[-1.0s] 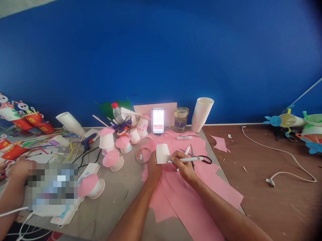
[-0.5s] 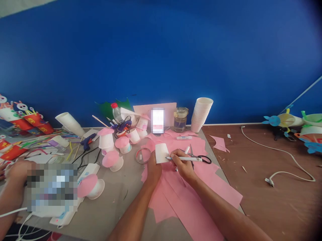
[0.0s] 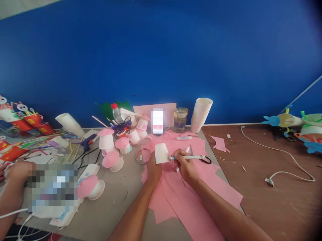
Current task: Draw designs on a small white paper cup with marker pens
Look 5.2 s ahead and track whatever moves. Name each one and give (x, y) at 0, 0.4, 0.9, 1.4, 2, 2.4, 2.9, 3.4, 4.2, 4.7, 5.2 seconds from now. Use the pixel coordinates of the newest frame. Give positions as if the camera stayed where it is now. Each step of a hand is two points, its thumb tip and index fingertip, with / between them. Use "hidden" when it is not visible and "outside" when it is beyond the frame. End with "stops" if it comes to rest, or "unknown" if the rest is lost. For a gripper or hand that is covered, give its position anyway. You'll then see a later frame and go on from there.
small white paper cup: (162, 153) (162, 153) (162, 154) (162, 154) (163, 153) (163, 153) (163, 153) (165, 157) (165, 157) (166, 157) (173, 153)
white marker with teal band: (187, 157) (186, 159) (185, 159) (185, 159) (185, 149) (167, 137) (181, 141) (185, 165) (185, 169) (182, 170) (192, 164)
right hand: (175, 154)/(175, 159) (174, 153)/(174, 158) (173, 156)/(173, 161) (172, 156)/(173, 161) (175, 140)/(175, 135) (163, 133)/(160, 127) (172, 134)/(171, 130) (175, 156)/(174, 148) (172, 165)/(172, 150) (172, 162)/(171, 152) (176, 156)/(174, 155)

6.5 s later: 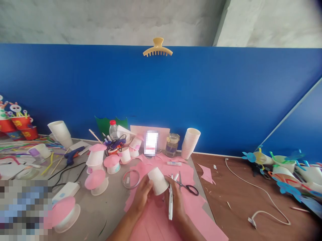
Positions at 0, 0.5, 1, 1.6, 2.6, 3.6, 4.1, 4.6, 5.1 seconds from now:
small white paper cup: (158, 181) (156, 177) (157, 176) (155, 177) (160, 181) (160, 184) (162, 187) stops
white marker with teal band: (171, 202) (167, 205) (167, 208) (172, 206) (182, 202) (182, 199) (183, 200) (185, 185) (182, 186)
left hand: (153, 179)/(156, 177) (149, 176)/(144, 168) (153, 179)/(151, 171) (162, 187)/(156, 173) (167, 193)/(147, 169) (167, 192)/(152, 170) (166, 194)/(155, 172) (167, 196)/(156, 173) (167, 196)/(160, 176)
right hand: (163, 187)/(163, 179) (163, 189)/(162, 178) (164, 191)/(164, 179) (164, 192)/(165, 181) (172, 188)/(169, 186) (170, 189)/(168, 190) (171, 190)/(171, 186) (172, 186)/(172, 185) (170, 185)/(171, 187)

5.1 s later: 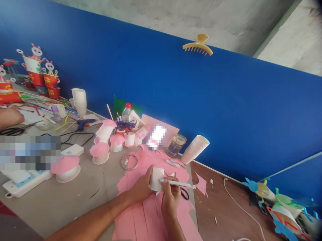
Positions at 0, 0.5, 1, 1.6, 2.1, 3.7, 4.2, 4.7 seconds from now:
white marker with teal band: (178, 183) (177, 188) (177, 188) (178, 189) (176, 189) (177, 192) (167, 221) (173, 208)
right hand: (166, 179)/(166, 181) (164, 180)/(165, 183) (165, 180)/(165, 182) (166, 180)/(166, 183) (164, 181)/(164, 184) (166, 181)/(166, 181) (154, 195)/(150, 192) unknown

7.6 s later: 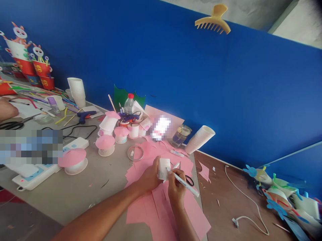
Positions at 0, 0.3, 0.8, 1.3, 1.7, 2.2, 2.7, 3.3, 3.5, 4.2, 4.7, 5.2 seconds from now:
small white paper cup: (164, 169) (164, 169) (164, 169) (164, 168) (164, 168) (164, 168) (164, 168) (164, 168) (164, 168) (164, 168) (165, 168) (160, 160)
white marker with teal band: (183, 182) (183, 183) (182, 181) (185, 180) (188, 180) (183, 180) (186, 177) (188, 175) (191, 176) (190, 181) (190, 183) (183, 178)
left hand: (165, 177)/(161, 156) (165, 177)/(161, 156) (165, 177)/(161, 157) (165, 178)/(161, 155) (165, 177)/(160, 155) (165, 177)/(160, 156) (166, 177)/(163, 158) (166, 177)/(160, 155) (166, 177)/(160, 155) (166, 176)/(161, 156) (166, 178)/(161, 155) (166, 167)/(156, 151)
right hand: (172, 172)/(171, 173) (171, 172)/(170, 173) (170, 172)/(170, 175) (173, 171)/(173, 174) (176, 170)/(175, 174) (172, 172)/(171, 175) (173, 171)/(174, 176) (176, 168)/(176, 172) (179, 167)/(178, 171) unknown

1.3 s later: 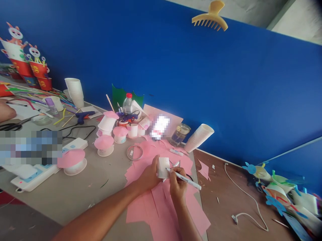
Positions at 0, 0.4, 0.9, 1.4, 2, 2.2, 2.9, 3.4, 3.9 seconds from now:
small white paper cup: (163, 167) (163, 167) (163, 167) (163, 167) (163, 167) (164, 167) (163, 167) (164, 167) (159, 159)
white marker with teal band: (184, 179) (187, 178) (183, 179) (185, 176) (187, 174) (190, 175) (189, 179) (189, 182) (182, 177)
left hand: (165, 176)/(160, 155) (164, 176)/(159, 154) (164, 176)/(160, 155) (165, 176)/(162, 157) (166, 176)/(160, 154) (166, 176)/(160, 154) (165, 175)/(160, 155) (165, 177)/(160, 154) (165, 166)/(155, 150)
right hand: (172, 169)/(172, 173) (175, 169)/(174, 173) (171, 171)/(170, 174) (172, 170)/(173, 174) (175, 167)/(175, 171) (178, 166)/(177, 170) unknown

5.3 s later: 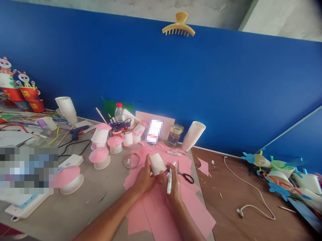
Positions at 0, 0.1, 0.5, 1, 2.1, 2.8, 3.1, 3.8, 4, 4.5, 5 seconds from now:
white marker with teal band: (170, 181) (170, 180) (169, 179) (173, 196) (153, 192) (155, 189) (153, 189) (150, 194) stops
left hand: (161, 173)/(148, 154) (161, 172)/(149, 154) (153, 164)/(152, 159) (147, 161)/(145, 156) (150, 159)/(149, 159) (152, 161)/(150, 159) (152, 162)/(150, 162) (146, 163)/(151, 167) (145, 164)/(150, 166) (148, 164)/(149, 165) (149, 164)/(150, 166)
right hand: (163, 171)/(167, 164) (164, 170)/(167, 164) (164, 170)/(167, 163) (165, 180)/(164, 170) (150, 187)/(144, 180) (152, 182)/(148, 173) (150, 183)/(144, 177) (149, 185)/(143, 185) (149, 184)/(143, 185) (148, 184)/(143, 185) (149, 185)/(142, 181)

